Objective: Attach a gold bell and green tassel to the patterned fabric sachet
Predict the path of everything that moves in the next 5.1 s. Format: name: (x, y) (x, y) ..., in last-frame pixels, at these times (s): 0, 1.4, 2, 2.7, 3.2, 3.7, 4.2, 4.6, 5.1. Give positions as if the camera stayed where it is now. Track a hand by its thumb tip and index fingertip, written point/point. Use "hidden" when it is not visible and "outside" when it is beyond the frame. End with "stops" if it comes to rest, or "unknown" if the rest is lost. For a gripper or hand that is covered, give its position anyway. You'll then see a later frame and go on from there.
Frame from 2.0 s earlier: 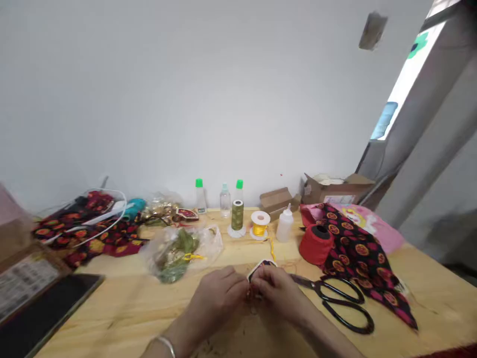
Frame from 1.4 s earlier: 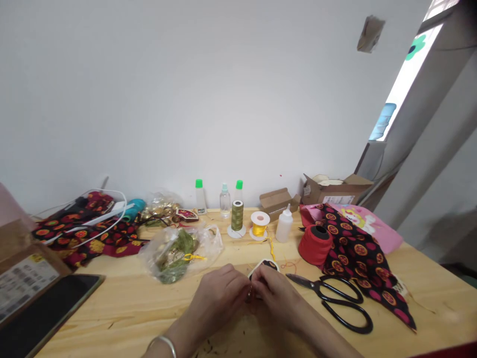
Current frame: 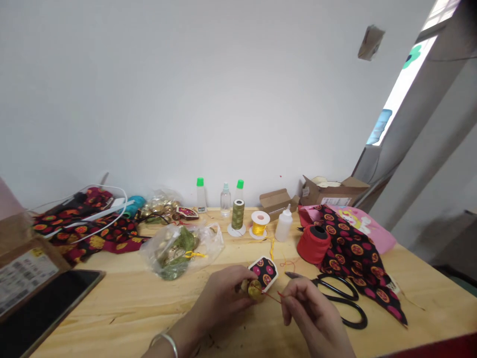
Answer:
patterned fabric sachet with cream backing: (263, 272) (266, 248) (250, 231) (246, 237) (248, 235) stops
gold bell: (254, 289) (269, 273) (246, 238) (243, 246) (247, 242) (243, 237) (242, 241) (238, 238) (242, 242)
thin red cord: (274, 296) hidden hidden hidden hidden (252, 247) (252, 244) (253, 242) (253, 250)
left hand: (256, 300)/(259, 283) (262, 268)/(273, 261) (246, 229)/(244, 238) (242, 235)/(243, 238) (242, 234)/(246, 239) (242, 231)/(240, 237) (240, 232)/(238, 239) (235, 229)/(234, 234) (239, 231)/(242, 233)
right hand: (289, 294)/(286, 308) (275, 271)/(269, 284) (253, 241)/(251, 251) (252, 241)/(246, 244) (254, 241)/(246, 240) (256, 243)/(249, 238) (251, 246)/(245, 245) (261, 234)/(257, 226) (254, 245)/(256, 241)

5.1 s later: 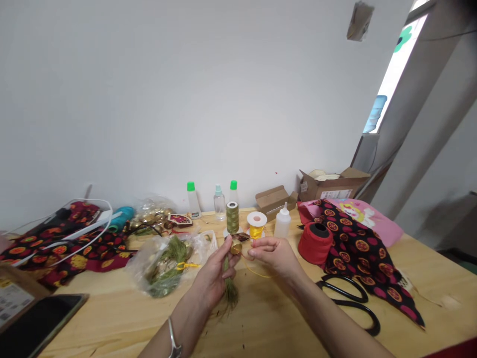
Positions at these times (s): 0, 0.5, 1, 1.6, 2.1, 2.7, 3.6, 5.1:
patterned fabric sachet with cream backing: (241, 238) (241, 241) (243, 242) (242, 243) (242, 242) (245, 243) (245, 248) (241, 243)
gold bell: (236, 249) (237, 252) (238, 254) (238, 254) (237, 254) (241, 256) (243, 260) (244, 255)
green tassel: (230, 289) (230, 294) (229, 296) (228, 295) (228, 295) (230, 297) stops
thin red cord: (248, 257) (251, 243) (255, 249) (255, 249) (255, 248) (257, 254) (253, 262) hidden
left hand: (232, 237)/(236, 238) (234, 238)/(241, 240) (237, 240)/(243, 243) (237, 240)/(242, 241) (236, 241)/(240, 242) (239, 244)/(244, 242) (242, 247)/(249, 251) (244, 242)/(251, 246)
right hand: (248, 252)/(252, 246) (259, 237)/(258, 238) (265, 236)/(268, 229) (264, 239)/(264, 230) (265, 233)/(267, 233) (259, 242)/(265, 240) (253, 246)/(252, 238) (249, 249)/(245, 246)

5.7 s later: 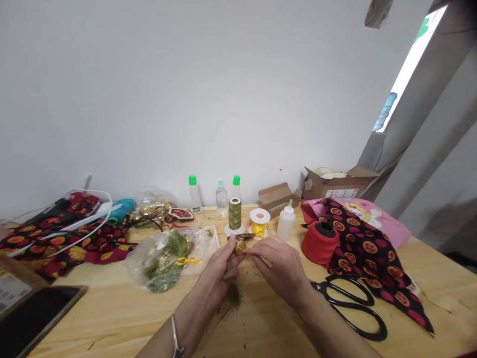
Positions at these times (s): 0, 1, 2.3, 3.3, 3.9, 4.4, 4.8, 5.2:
right hand: (253, 252)/(246, 256) (257, 249)/(256, 254) (247, 252)/(246, 256) (245, 249)/(245, 252) (245, 251)/(246, 256) (244, 249)/(242, 254) (242, 251)/(240, 261) (248, 252)/(245, 264)

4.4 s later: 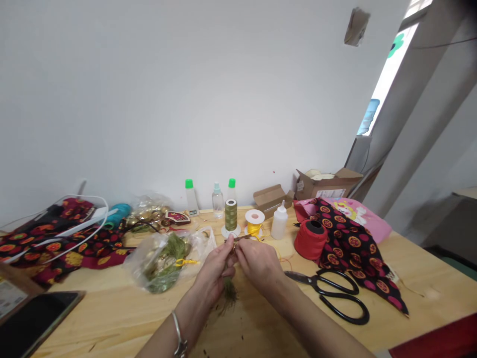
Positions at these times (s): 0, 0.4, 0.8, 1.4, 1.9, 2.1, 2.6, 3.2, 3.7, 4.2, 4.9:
patterned fabric sachet with cream backing: (241, 238) (242, 238) (243, 237) (243, 237) (244, 238) (244, 238) (244, 239) (244, 240) (244, 241) (242, 245) (238, 248)
thin red cord: hidden hidden hidden hidden hidden hidden hidden (244, 263) (244, 268) (241, 275) (236, 279)
left hand: (235, 235)/(236, 250) (237, 238)/(236, 249) (234, 236)/(237, 247) (236, 236)/(239, 248) (237, 236)/(237, 251) (238, 237)/(238, 252) (236, 236)/(237, 250) (238, 238)/(236, 255) (238, 245)/(238, 244) (233, 260)/(236, 262) (227, 268)/(223, 279)
right hand: (240, 248)/(239, 253) (239, 250)/(237, 260) (244, 251)/(241, 262) (245, 249)/(242, 252) (242, 248)/(242, 258) (242, 249)/(241, 254) (244, 248)/(241, 258) (239, 247)/(240, 257) (237, 254)/(242, 264) (234, 262)/(235, 269) (231, 267)/(232, 276)

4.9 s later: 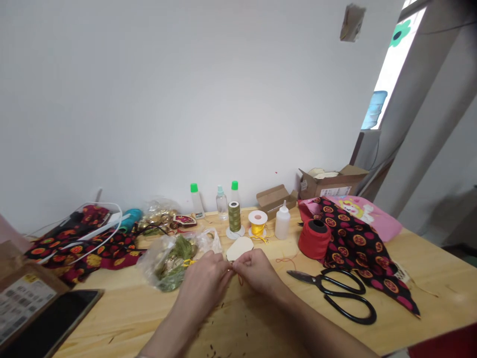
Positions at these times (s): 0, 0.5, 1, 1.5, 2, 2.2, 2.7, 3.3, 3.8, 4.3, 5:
gold bell: hidden hidden hidden (225, 276) (223, 276) (232, 276) (229, 265) (232, 266) (234, 269) (240, 270) (232, 263)
thin red cord: (240, 278) (238, 281) (228, 288) (217, 293) (226, 274) (230, 267) (238, 251) (242, 251) (242, 260) stops
left hand: (231, 268)/(228, 278) (228, 267)/(225, 279) (215, 309)/(219, 316) (208, 305)/(207, 317) (225, 286)/(227, 262) (234, 282)/(243, 266) (241, 268)/(242, 267) (232, 263)/(241, 261) (229, 266)/(233, 263) (240, 278)/(245, 265) (238, 269)/(237, 258)
right hand: (236, 267)/(237, 276) (237, 270)/(237, 281) (235, 263)/(239, 285) (234, 273)/(227, 272) (225, 276)/(220, 280) (230, 260)/(225, 265) (238, 240)/(235, 245) (245, 230)/(247, 243) (237, 240)/(238, 249) (238, 240)/(239, 250) (242, 263)/(235, 265)

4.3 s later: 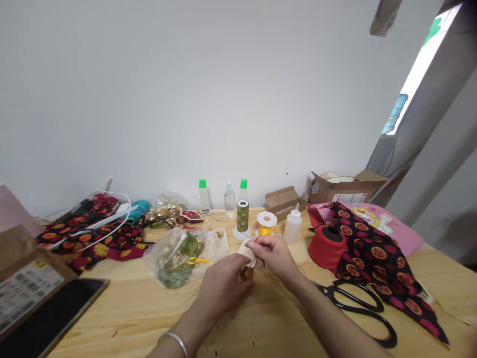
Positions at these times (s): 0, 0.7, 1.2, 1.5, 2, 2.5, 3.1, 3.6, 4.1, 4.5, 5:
gold bell: (247, 272) (239, 264) (235, 265) (238, 266) (232, 262) (235, 267) (239, 271) (236, 274) (240, 270) (242, 277) (249, 274)
thin red cord: (252, 263) (249, 262) hidden hidden hidden (249, 252) (245, 249) (246, 248) (246, 247) (243, 264) (246, 250)
left hand: (247, 280)/(253, 267) (246, 271)/(244, 259) (246, 272)/(245, 262) (247, 274)/(245, 264) (246, 260)/(252, 257) (254, 269)/(259, 264) (243, 250)/(249, 255) (239, 248)/(246, 258) (225, 236)/(238, 229) (234, 241)/(242, 234) (242, 254)/(237, 253)
right hand: (248, 241)/(249, 252) (250, 265)/(242, 266) (245, 272)/(244, 274) (250, 263)/(246, 270) (248, 253)/(246, 257) (247, 252)/(245, 245) (251, 241)/(246, 235) (231, 262)/(226, 253) (243, 248)/(240, 251) (238, 254)/(236, 255) (242, 248)/(243, 248)

